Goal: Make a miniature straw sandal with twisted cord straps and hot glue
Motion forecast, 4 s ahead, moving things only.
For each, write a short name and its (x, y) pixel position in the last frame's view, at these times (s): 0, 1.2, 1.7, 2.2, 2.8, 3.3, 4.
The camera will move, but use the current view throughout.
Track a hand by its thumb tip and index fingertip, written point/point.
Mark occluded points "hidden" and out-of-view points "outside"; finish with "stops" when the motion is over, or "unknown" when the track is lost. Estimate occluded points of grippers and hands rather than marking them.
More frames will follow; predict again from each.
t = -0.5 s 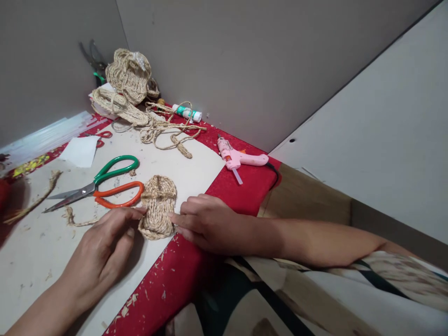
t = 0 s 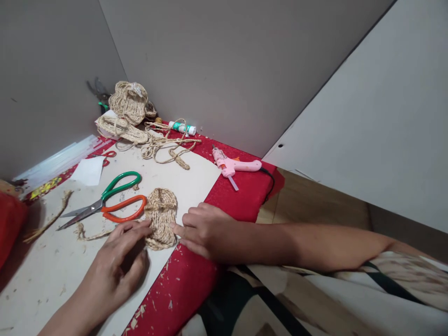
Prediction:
long braided straw cord: (105, 234) (108, 231) (108, 232) (107, 238) (107, 240) (106, 242) (119, 232)
left hand: (142, 255)/(153, 232) (152, 251)/(149, 247) (146, 247)/(147, 246) (145, 242)/(147, 243) (147, 240)/(149, 227) (141, 248)/(150, 228) (163, 263)/(168, 243)

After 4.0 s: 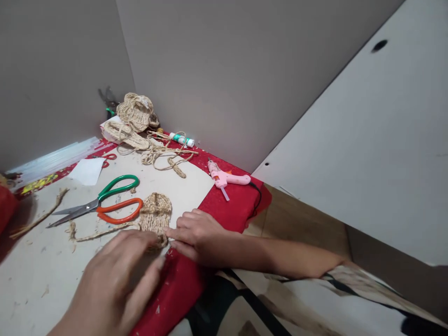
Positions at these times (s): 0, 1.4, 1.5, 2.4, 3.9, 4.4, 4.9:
miniature woven straw sandal: (155, 216) (150, 216) (146, 227) (117, 226) (112, 228) (114, 226) (110, 225)
pink hot glue gun: (224, 177) (224, 177) (224, 177) (224, 177) (219, 176) (230, 172) (197, 201)
long braided straw cord: (115, 230) (176, 272) (181, 275) (160, 263) (154, 263) stops
left hand: (157, 262)/(163, 243) (176, 234)/(150, 215) (180, 238)/(161, 216) (150, 222)/(136, 202) (142, 222)/(129, 207) (141, 219)/(131, 206) (128, 212)/(123, 205)
right hand: (171, 243)/(165, 236) (176, 228)/(169, 227) (175, 228)/(167, 226) (154, 217)/(152, 225) (234, 182)/(219, 172) (238, 176)/(231, 172) (188, 223)/(172, 224)

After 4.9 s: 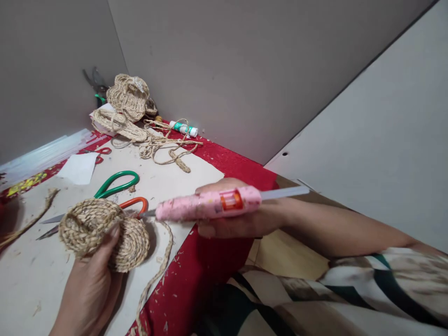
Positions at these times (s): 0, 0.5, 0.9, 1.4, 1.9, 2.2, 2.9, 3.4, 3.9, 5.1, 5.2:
miniature woven straw sandal: (104, 233) (106, 233) (104, 233) (99, 233) (97, 240) (98, 241) (105, 242) (105, 238) (107, 236) (116, 232) (118, 234)
pink hot glue gun: (206, 204) (193, 220) (189, 222) (206, 199) (204, 190) stops
long braided straw cord: (158, 275) (158, 275) (158, 275) (158, 275) (158, 275) (158, 275) (158, 275) (158, 275) (158, 275) (187, 299) (185, 300)
left hand: (122, 218)/(117, 208) (128, 224)/(121, 211) (130, 227)/(118, 209) (129, 226)/(119, 212) (136, 239)/(125, 219) (138, 239)/(119, 213) (136, 241)/(124, 216) (148, 251)/(135, 220) (144, 240)/(130, 214) (138, 240)/(129, 208) (140, 242)/(131, 208)
right hand: (197, 235)/(176, 236) (186, 248)/(187, 238) (186, 249)/(204, 233) (206, 204)/(215, 201) (168, 239)/(168, 233) (151, 242)/(156, 239) (150, 250)/(154, 238) (145, 259)/(154, 240) (149, 251)/(158, 239) (156, 252)/(154, 255) (154, 253)/(154, 255)

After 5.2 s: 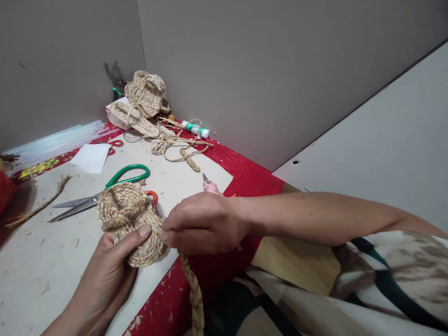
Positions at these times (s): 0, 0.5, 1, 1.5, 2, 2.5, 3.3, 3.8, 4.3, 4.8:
miniature woven straw sandal: (130, 222) (134, 224) (136, 224) (126, 224) (118, 219) (119, 220) (112, 219) stops
pink hot glue gun: (213, 189) (213, 189) (213, 189) (213, 189) (224, 205) (218, 208) (202, 217) (204, 220) (206, 224) (209, 226)
long braided straw cord: (195, 291) (185, 287) (183, 286) (190, 286) (173, 273) (173, 274) (134, 279) (140, 279) stops
left hand: (153, 231)/(142, 199) (156, 231)/(149, 199) (160, 231)/(152, 203) (156, 230)/(144, 201) (151, 222)/(138, 202) (150, 223)/(137, 202) (138, 234)/(126, 214) (146, 228)/(129, 207) (138, 231)/(126, 205) (146, 232)/(130, 204)
right hand: (169, 242)/(166, 245) (170, 242)/(171, 243) (174, 242)/(169, 242) (179, 231)/(168, 231) (241, 213)/(226, 199) unknown

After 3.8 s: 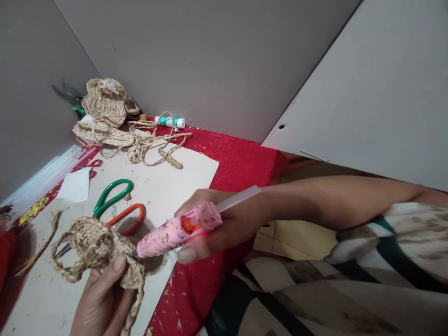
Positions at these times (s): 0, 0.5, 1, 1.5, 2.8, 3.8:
miniature woven straw sandal: (99, 249) (98, 250) (97, 250) (97, 245) (94, 257) (101, 257)
pink hot glue gun: (182, 233) (185, 235) (189, 236) (194, 207) hidden (193, 197)
long braided straw cord: (136, 303) (140, 302) (140, 302) (136, 299) (199, 292) (202, 290)
left hand: (130, 253)/(118, 231) (128, 255)/(117, 228) (133, 255)/(119, 227) (123, 244)/(114, 233) (116, 243)/(104, 228) (125, 249)/(110, 228)

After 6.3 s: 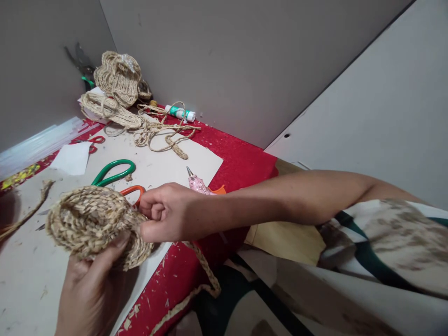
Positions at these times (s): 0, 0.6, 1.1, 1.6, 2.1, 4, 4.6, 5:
miniature woven straw sandal: (98, 225) (89, 222) (88, 226) (91, 229) (96, 230) outside (77, 235) (72, 235)
long braided straw cord: (209, 273) (197, 263) (200, 267) (203, 275) (207, 275) (80, 309) (105, 319) (173, 290)
left hand: (132, 239)/(124, 231) (123, 224)/(106, 200) (132, 227)/(122, 211) (139, 230)/(126, 209) (138, 232)/(125, 212) (89, 236)/(54, 226) (118, 235)/(111, 204) (112, 236)/(95, 200)
right hand: (141, 235)/(156, 223) (129, 218)/(150, 217) (151, 232)/(161, 239) (145, 234)/(166, 233) (148, 239)/(166, 238) (103, 244)/(126, 236) (131, 247)/(122, 247) (131, 203)/(125, 203)

